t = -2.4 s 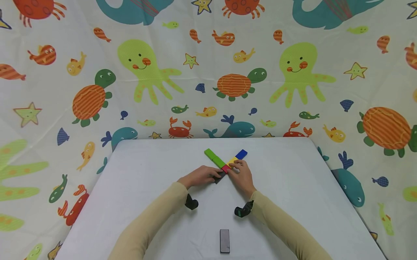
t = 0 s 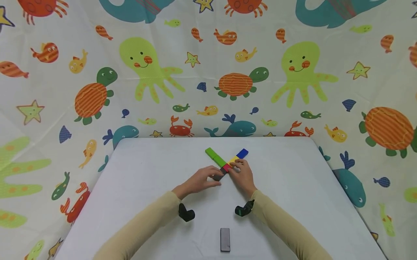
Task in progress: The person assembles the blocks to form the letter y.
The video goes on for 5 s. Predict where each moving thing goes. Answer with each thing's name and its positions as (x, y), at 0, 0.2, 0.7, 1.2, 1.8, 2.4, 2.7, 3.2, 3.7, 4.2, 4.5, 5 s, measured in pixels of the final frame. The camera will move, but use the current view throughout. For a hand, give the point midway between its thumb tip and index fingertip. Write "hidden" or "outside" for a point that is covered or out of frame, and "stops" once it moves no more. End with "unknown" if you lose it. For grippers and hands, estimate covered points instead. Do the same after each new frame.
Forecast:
dark gray rectangular block: (225, 240) (225, 240) (225, 240) (226, 238) (209, 202) (201, 188) (202, 186) (206, 185) (209, 185) stops
left hand: (218, 183) (225, 205) (223, 237) (224, 238) (207, 202) (201, 188) (201, 188) (203, 185) (205, 187) stops

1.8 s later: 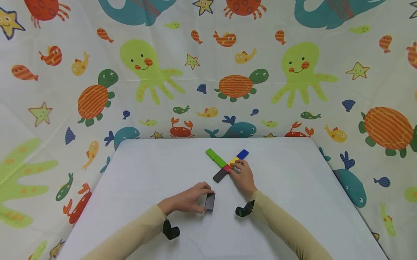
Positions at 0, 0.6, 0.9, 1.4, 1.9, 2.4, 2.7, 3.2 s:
dark gray rectangular block: (210, 202) (202, 188) (202, 187) (206, 185) (209, 186) stops
left hand: (207, 202) (201, 189) (202, 189) (203, 186) (205, 188) stops

